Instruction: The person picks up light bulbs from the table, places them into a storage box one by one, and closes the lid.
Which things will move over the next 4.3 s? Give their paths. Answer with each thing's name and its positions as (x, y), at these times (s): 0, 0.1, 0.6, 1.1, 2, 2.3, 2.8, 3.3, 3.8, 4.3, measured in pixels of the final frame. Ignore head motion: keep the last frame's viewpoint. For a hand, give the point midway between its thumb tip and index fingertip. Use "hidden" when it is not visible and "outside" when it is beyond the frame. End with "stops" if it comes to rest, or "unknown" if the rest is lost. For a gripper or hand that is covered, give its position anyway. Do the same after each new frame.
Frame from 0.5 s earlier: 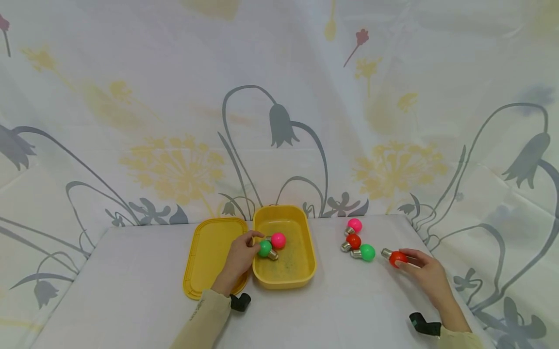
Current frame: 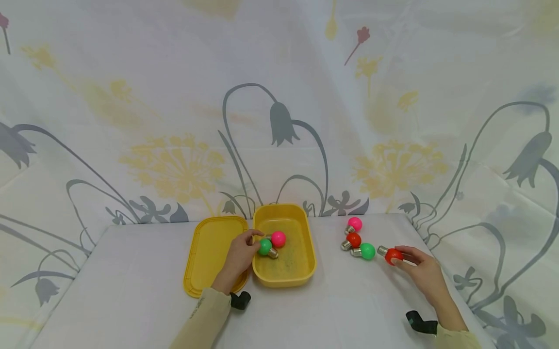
red light bulb: (392, 255) (391, 256) (385, 256) (380, 256) (364, 254) (359, 253) (354, 247) (343, 240) (330, 232) (314, 222)
right hand: (394, 252) (394, 252) (386, 252) (381, 252) (366, 250) (362, 249) (356, 244) (346, 238) (334, 230) (317, 220)

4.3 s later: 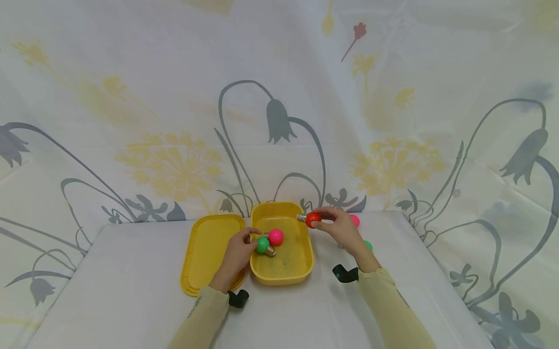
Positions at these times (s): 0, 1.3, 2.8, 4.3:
red light bulb: (311, 220) (287, 215) (277, 217) (278, 221)
right hand: (314, 218) (291, 212) (280, 215) (280, 219)

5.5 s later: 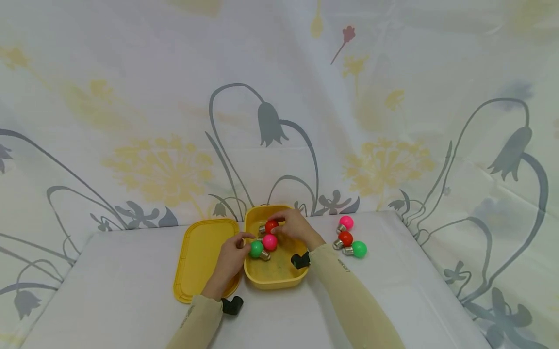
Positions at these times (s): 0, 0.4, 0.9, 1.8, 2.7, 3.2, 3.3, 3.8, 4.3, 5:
right hand: (273, 225) (272, 227) (272, 228) (273, 225) (273, 219) (283, 216) (287, 216) (317, 218) (348, 224) (361, 235)

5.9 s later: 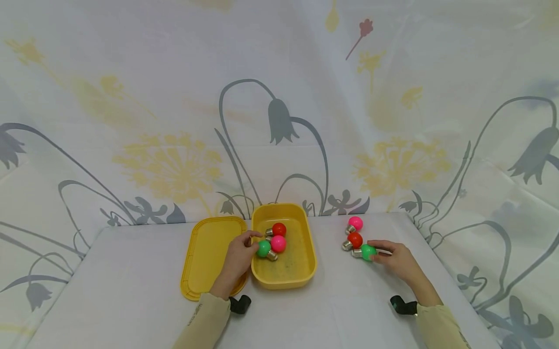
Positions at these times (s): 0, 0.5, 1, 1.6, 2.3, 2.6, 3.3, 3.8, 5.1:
green light bulb: (367, 253) (367, 256) (366, 256) (368, 257) (366, 255) (366, 255) (364, 252) (360, 249) (330, 243)
right hand: (369, 250) (368, 254) (368, 254) (369, 254) (369, 252) (368, 252) (367, 249) (362, 246) (332, 242)

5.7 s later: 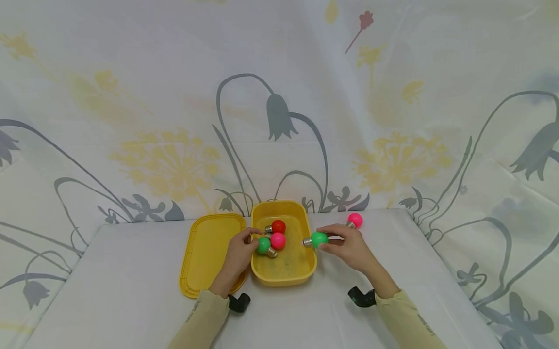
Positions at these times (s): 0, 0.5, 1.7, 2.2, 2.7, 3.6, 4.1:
green light bulb: (317, 240) (311, 243) (284, 234) (277, 232) (274, 236) (277, 244) (279, 250)
right hand: (320, 238) (313, 240) (288, 231) (281, 229) (278, 231) (280, 241) (280, 246)

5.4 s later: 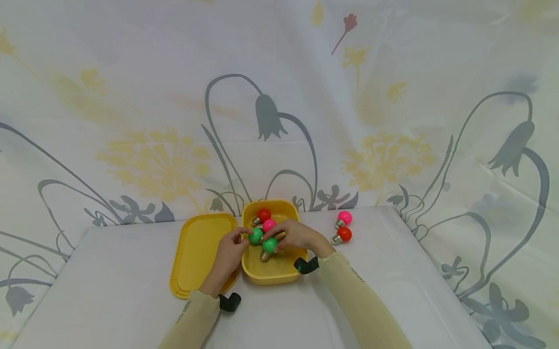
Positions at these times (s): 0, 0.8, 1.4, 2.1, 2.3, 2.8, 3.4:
green light bulb: (269, 247) (268, 251) (269, 254) (258, 253) stops
right hand: (271, 246) (271, 248) (270, 248) (270, 243) (270, 240) (269, 234) (273, 230)

